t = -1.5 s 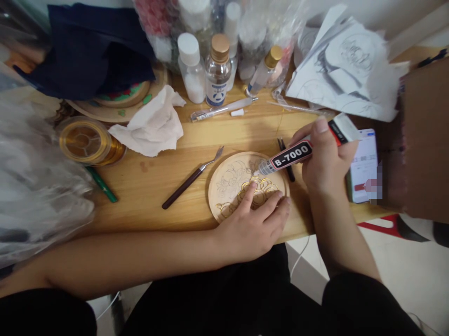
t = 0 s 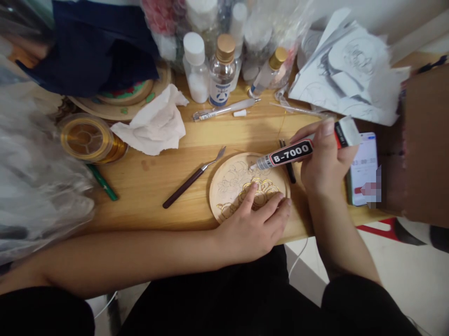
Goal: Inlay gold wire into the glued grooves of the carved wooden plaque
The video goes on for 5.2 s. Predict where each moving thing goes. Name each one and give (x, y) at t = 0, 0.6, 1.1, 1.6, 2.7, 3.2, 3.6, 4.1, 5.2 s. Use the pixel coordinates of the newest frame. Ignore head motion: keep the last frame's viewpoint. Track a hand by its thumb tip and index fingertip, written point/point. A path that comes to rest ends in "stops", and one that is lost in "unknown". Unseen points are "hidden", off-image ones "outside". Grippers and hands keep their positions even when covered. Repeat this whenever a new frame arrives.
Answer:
B-7000 glue tube: (297, 151) (300, 152) (301, 153) (306, 150) hidden (383, 129) (390, 131) (382, 133) (396, 120)
small white glue cap: (240, 114) (240, 114) (240, 114) (240, 114) (240, 114) (240, 114) (240, 114) hidden (373, 101)
left hand: (277, 227)/(289, 211) (277, 228)/(290, 212) (277, 228)/(290, 213) (277, 227)/(289, 212) (291, 235)/(290, 215) (297, 143)/(284, 146) (252, 104)/(248, 115) (248, 126)/(247, 133) (422, 92)/(404, 103)
right hand: (329, 120)/(293, 146) (328, 119)/(296, 146) (328, 118)/(296, 148) (335, 116)/(306, 146) unknown

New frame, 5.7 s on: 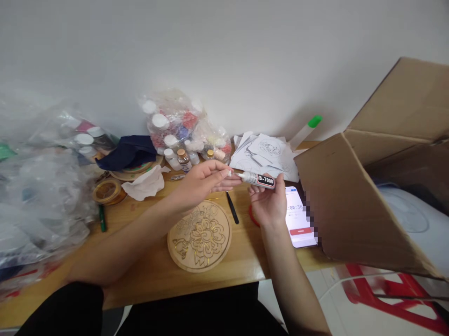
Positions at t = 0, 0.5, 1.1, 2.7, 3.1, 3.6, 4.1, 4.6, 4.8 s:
B-7000 glue tube: (264, 180) (264, 180) (264, 180) (215, 180) stops
small white glue cap: (229, 173) (230, 173) (231, 174) (186, 181) stops
black tweezers: (232, 207) (232, 207) (232, 207) (229, 190) (225, 196) (239, 201) (224, 238) (223, 238) (219, 242)
left hand: (231, 171)/(230, 174) (230, 171)/(231, 174) (227, 172)/(229, 173) (173, 199)/(173, 201) (164, 216)/(163, 217) (163, 221)/(167, 215) (185, 230)/(191, 226) (182, 224)/(186, 222) (183, 230)/(186, 229)
right hand: (281, 169)/(266, 178) (282, 168)/(267, 180) (288, 166)/(267, 179) (229, 192)/(226, 192) (217, 199)/(217, 199) (222, 199)/(223, 199) (210, 234)/(207, 232) stops

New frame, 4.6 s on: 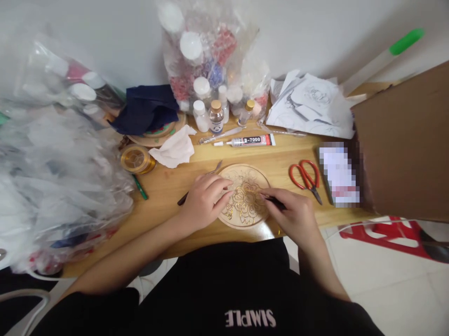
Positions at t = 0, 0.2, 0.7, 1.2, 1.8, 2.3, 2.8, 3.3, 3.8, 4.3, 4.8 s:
black tweezers: (276, 202) (271, 206) (275, 216) (280, 232) (275, 227) (281, 223) (375, 226) (264, 219) (272, 215) (279, 218) (269, 219)
thin gold wire strand: (248, 191) (249, 195) (247, 201) (253, 216) (254, 223) (247, 220) (245, 202) (246, 207) (249, 204) (254, 204) (251, 210)
left hand: (231, 191)/(233, 188) (235, 196)/(235, 195) (234, 196)/(234, 198) (247, 207)/(247, 207) (255, 200)/(250, 216) (242, 199)/(235, 211) (235, 188)/(232, 196) (239, 190)/(237, 202) (240, 191)/(235, 201) (233, 189)/(236, 194) (232, 196)/(231, 205)
right hand: (264, 198)/(255, 193) (263, 201)/(253, 195) (260, 212)/(255, 210) (259, 243)/(256, 240) (256, 242)/(253, 239) (265, 241)/(255, 236) (335, 215)/(333, 201) (253, 213)/(242, 208) (264, 208)/(253, 206) (268, 210)/(259, 208) (262, 214)/(257, 212)

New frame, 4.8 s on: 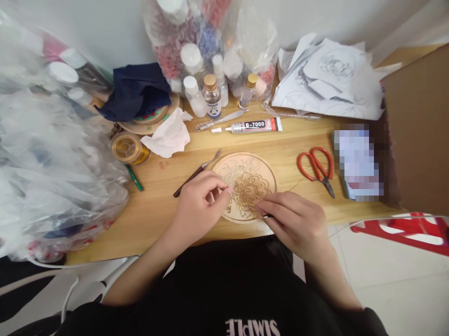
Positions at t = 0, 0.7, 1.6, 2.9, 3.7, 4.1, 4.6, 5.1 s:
black tweezers: (269, 216) (282, 227) (281, 201) (287, 162) (281, 159) (278, 158) (278, 156) (277, 154)
thin gold wire strand: (250, 204) (260, 210) (260, 189) (263, 163) (261, 157) stops
left hand: (229, 188)/(227, 198) (234, 196)/(229, 208) (239, 177)/(234, 187) (232, 174)/(234, 169) (230, 174)/(238, 166) stops
right hand: (263, 209)/(257, 206) (280, 216)/(267, 213) (277, 195)/(270, 193) (274, 165)/(269, 165) (271, 161)/(266, 161) (272, 161)/(266, 161) (270, 161)/(264, 159) (269, 158)/(263, 157)

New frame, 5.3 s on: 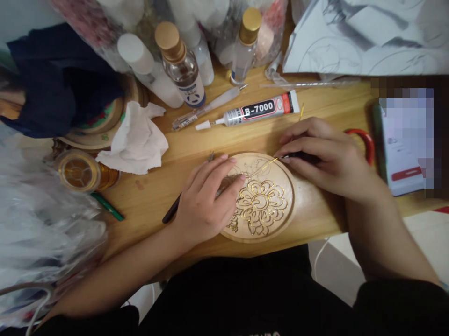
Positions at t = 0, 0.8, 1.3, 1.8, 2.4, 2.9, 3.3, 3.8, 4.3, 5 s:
black tweezers: (297, 155) (287, 166) (287, 167) (289, 167) (289, 167) (368, 167) (326, 208) (340, 200) (342, 193) (311, 206)
thin gold wire strand: (272, 161) (264, 167) (263, 167) (263, 167) (262, 167) (264, 166) hidden hidden hidden (266, 167)
left hand: (230, 191)/(246, 179) (230, 193)/(244, 180) (228, 192)/(245, 179) (230, 190)/(244, 176) (230, 192)/(244, 178) (244, 204)/(244, 180) (248, 213)/(243, 180) (247, 210)/(243, 179) (245, 208)/(243, 179) (244, 207)/(243, 178)
right hand: (284, 160)/(275, 158) (272, 171)/(267, 168) (271, 168)/(265, 167) (272, 168)/(265, 168) (272, 168)/(267, 163) outside/(330, 142) (367, 213)/(299, 192) (300, 191)/(292, 189) (324, 202)/(326, 165) (280, 201)/(266, 191)

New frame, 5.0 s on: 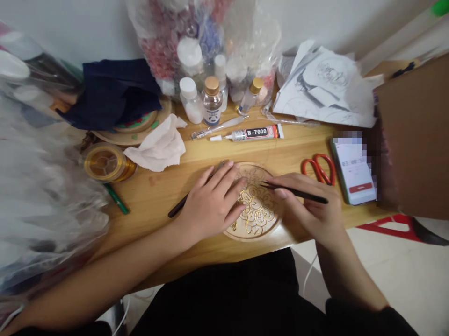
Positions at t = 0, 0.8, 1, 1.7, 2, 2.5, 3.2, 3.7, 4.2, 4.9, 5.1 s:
black tweezers: (296, 192) (272, 179) (272, 180) (274, 188) (275, 188) (275, 188) (271, 194) (276, 193) (272, 196) stops
thin gold wire strand: (262, 172) (269, 162) (268, 161) (266, 164) (267, 162) (267, 162) (272, 163) stops
right hand: (275, 192)/(265, 183) (256, 177)/(252, 175) (256, 179)/(248, 174) (256, 189)/(251, 183) (255, 187)/(251, 183) (254, 187)/(251, 183) (254, 185)/(250, 184) (256, 188)/(253, 184) (254, 188)/(252, 185) stops

